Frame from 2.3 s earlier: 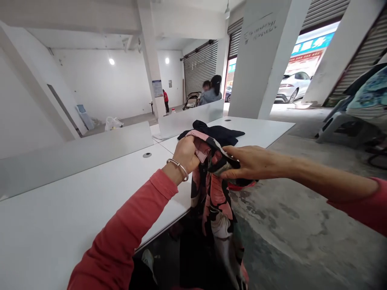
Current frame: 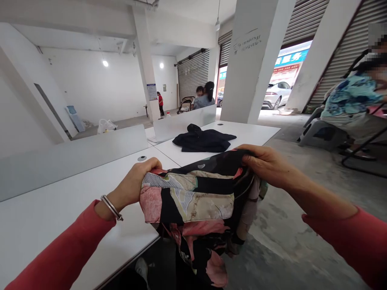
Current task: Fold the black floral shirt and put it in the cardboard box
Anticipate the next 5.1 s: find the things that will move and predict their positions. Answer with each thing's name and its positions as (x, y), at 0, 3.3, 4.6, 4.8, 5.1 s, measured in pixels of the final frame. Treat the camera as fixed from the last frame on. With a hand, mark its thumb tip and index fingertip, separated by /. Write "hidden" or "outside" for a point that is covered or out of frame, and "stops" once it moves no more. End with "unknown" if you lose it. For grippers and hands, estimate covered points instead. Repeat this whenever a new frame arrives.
black floral shirt: (203, 213) (146, 203) (139, 195) (137, 200) (132, 205)
left hand: (160, 178)/(157, 178) (95, 179)/(91, 179) (105, 162)/(103, 160) (88, 178)/(85, 175) (68, 213)/(64, 209)
right hand: (236, 156)/(230, 160) (157, 157)/(158, 158) (139, 168)/(138, 165) stops

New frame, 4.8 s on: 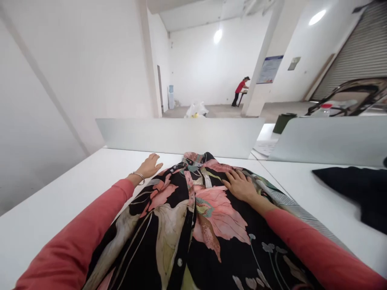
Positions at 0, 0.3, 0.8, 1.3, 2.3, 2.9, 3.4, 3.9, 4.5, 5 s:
black floral shirt: (203, 226) (197, 248) (200, 281) (211, 273) (217, 249) (211, 242) (206, 237) (222, 289) outside outside
left hand: (161, 163)/(160, 157) (132, 197)/(132, 187) (121, 207)/(124, 206) (140, 196)/(142, 187) unknown
right hand: (224, 181)/(223, 173) (229, 195)/(231, 180) outside outside/(304, 288) (263, 192)/(263, 184) (216, 171)/(218, 167) (226, 188)/(225, 179) unknown

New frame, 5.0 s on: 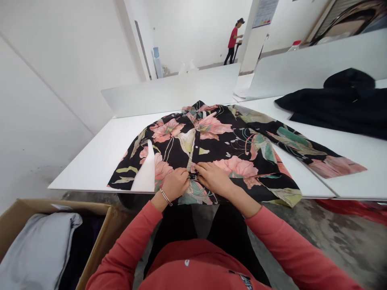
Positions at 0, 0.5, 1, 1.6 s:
black floral shirt: (207, 150) (199, 150) (197, 151) (201, 154)
left hand: (189, 178)/(189, 178) (177, 181)/(177, 170) (148, 189)/(155, 180) (138, 201)/(144, 193)
right hand: (199, 174)/(195, 169) (212, 150)/(208, 150) (230, 195)/(218, 192) (225, 193)/(220, 188)

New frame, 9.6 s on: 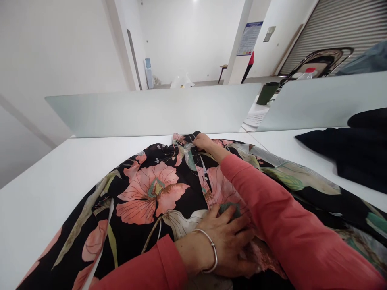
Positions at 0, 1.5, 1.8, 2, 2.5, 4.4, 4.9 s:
black floral shirt: (197, 213) (195, 214) (194, 216) (200, 227) (200, 227) (191, 226) (198, 234)
left hand: (264, 276)/(254, 234) (262, 274)/(253, 232) (260, 267)/(255, 229) (258, 263)/(257, 229) (254, 251)/(254, 224) outside/(214, 279) outside/(226, 264)
right hand: (195, 144)/(193, 146) (200, 154)/(197, 150) (204, 155)/(200, 148) (291, 164)/(290, 155) unknown

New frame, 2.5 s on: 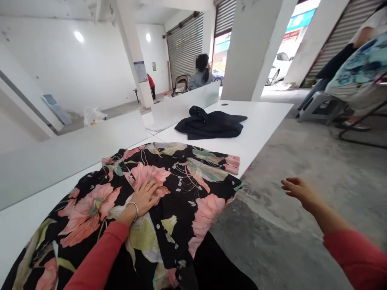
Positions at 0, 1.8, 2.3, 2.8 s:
black floral shirt: (145, 211) (142, 217) (151, 219) (159, 221)
left hand: (159, 196)/(159, 185) (138, 237)/(136, 219) (141, 224)/(141, 208) (136, 223)/(136, 208)

